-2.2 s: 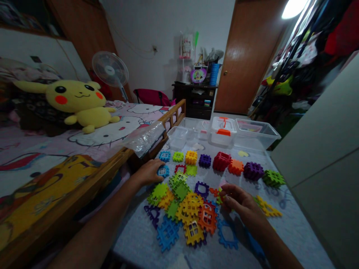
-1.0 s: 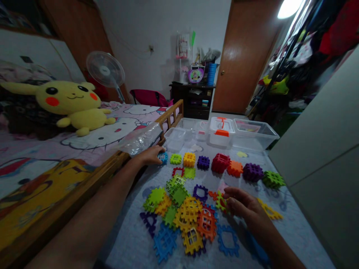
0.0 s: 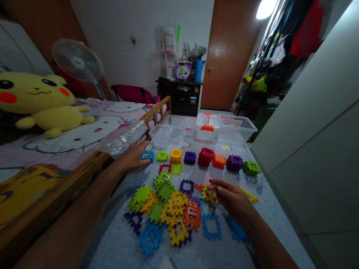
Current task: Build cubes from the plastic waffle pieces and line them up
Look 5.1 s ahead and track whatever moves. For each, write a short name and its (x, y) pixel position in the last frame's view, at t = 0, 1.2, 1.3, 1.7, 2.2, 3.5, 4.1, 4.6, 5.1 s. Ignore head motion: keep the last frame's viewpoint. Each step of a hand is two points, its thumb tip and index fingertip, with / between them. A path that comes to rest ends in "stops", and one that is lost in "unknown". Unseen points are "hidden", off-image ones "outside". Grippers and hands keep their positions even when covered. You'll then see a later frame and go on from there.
lime solid waffle piece: (177, 169) (177, 169) (177, 169) (180, 180) (198, 191) (208, 194) stops
lime window waffle piece: (162, 181) (162, 181) (162, 181) (162, 181) (162, 181) (162, 181) (163, 182) (162, 179) (190, 189)
left hand: (150, 161)/(152, 146) (176, 175)/(177, 178) (177, 175)/(178, 176) (178, 181)/(183, 173) (190, 183)/(193, 183) (149, 193)/(157, 183) (157, 180)/(163, 176) (159, 175)/(163, 173) (174, 190)/(184, 189)
right hand: (217, 187)/(212, 183) (218, 184)/(218, 183) (217, 184)/(217, 183) (216, 185)/(216, 185) (212, 190)/(211, 186) (215, 184)/(213, 181) (208, 195)/(208, 182) stops

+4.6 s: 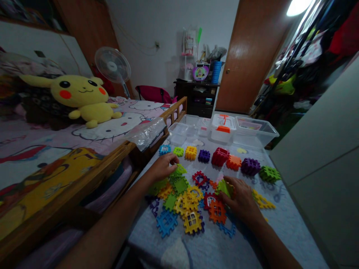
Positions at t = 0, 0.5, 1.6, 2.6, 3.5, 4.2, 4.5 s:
lime solid waffle piece: (223, 188) (224, 188) (207, 186) (203, 183) (206, 183) (207, 181) (180, 152)
lime window waffle piece: (178, 171) (203, 184) hidden hidden hidden hidden hidden
left hand: (176, 167)/(179, 166) (189, 183)/(198, 183) (206, 195)/(206, 183) (201, 191)/(202, 182) (202, 189)/(203, 180) (204, 190)/(206, 179) (181, 160)/(184, 151)
right hand: (222, 191)/(222, 179) (220, 192)/(221, 179) (228, 184)/(225, 178) (227, 185)/(223, 182) stops

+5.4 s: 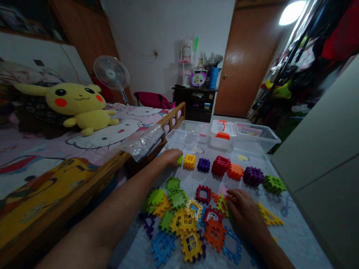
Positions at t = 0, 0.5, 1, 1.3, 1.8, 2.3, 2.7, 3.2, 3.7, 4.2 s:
green square waffle pieces: (178, 199) (178, 199) (178, 196) (182, 194) (213, 205) (204, 203) (207, 206) (206, 208) (223, 198) (227, 200)
left hand: (176, 166)/(182, 158) (175, 171)/(183, 160) (176, 202)/(180, 187) (179, 193)/(182, 189) (206, 212)/(211, 206) (172, 176)/(174, 172) (171, 181)/(173, 176) stops
right hand: (229, 199)/(225, 195) (229, 200)/(226, 195) (228, 200)/(225, 196) (229, 200)/(225, 196) (226, 201)/(223, 195) (210, 206)/(207, 193) (220, 212)/(208, 195) (212, 219)/(203, 196) (224, 205)/(220, 186) (228, 206)/(226, 186)

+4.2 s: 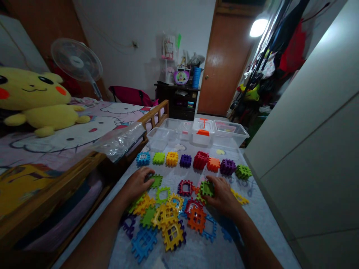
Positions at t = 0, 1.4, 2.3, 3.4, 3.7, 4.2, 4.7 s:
green square waffle pieces: (206, 190) (244, 170) stops
left hand: (154, 179)/(155, 176) (155, 179)/(155, 174) (152, 179)/(157, 178) (147, 185)/(156, 181) (153, 178)/(161, 171) (159, 187)/(163, 175) (160, 177)/(164, 171)
right hand: (206, 195)/(205, 178) (250, 170)/(251, 156) (208, 192)/(203, 190) (208, 192)/(204, 191) (210, 190)/(206, 186) (230, 182)/(224, 178) (226, 187)/(221, 182)

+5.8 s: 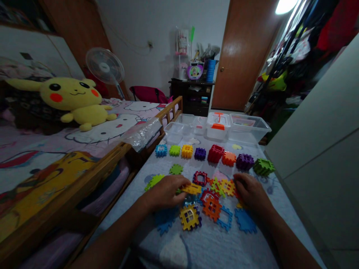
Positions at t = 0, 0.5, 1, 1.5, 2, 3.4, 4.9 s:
yellow cutout waffle pieces: (191, 189) (194, 197) (193, 196) (219, 182) (221, 184) (219, 185) (217, 185)
left hand: (185, 194)/(192, 188) (187, 184)/(192, 183) (187, 190)/(194, 187) (182, 174)/(186, 169) (176, 171)/(178, 167) (174, 169)/(175, 166) (215, 191)/(218, 180)
right hand: (236, 181)/(232, 179) (236, 181)/(232, 179) (202, 211)/(193, 194) (223, 180)/(220, 174) (230, 190)/(222, 172) (229, 193)/(215, 179) (224, 193)/(217, 174)

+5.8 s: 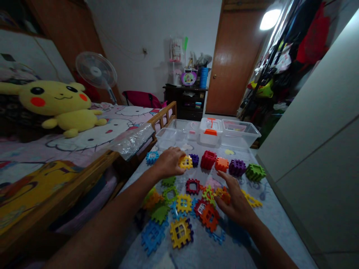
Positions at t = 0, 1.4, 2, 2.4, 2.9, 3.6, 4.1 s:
green solid waffle piece: (168, 180) (168, 180) (168, 180) (168, 180) (162, 172) (207, 196) (261, 167)
yellow cutout waffle pieces: (186, 162) (180, 155) stops
left hand: (185, 170)/(185, 159) (167, 166)/(172, 160) (165, 186)/(173, 177) (165, 187)/(169, 175) (160, 178)/(165, 166) (204, 205)/(209, 194) (165, 188)/(165, 178)
right hand: (217, 195)/(218, 174) (220, 193)/(218, 177) (220, 194)/(216, 180) (219, 194)/(215, 181) (219, 194)/(215, 181) (209, 205)/(205, 186) (264, 173)/(262, 162)

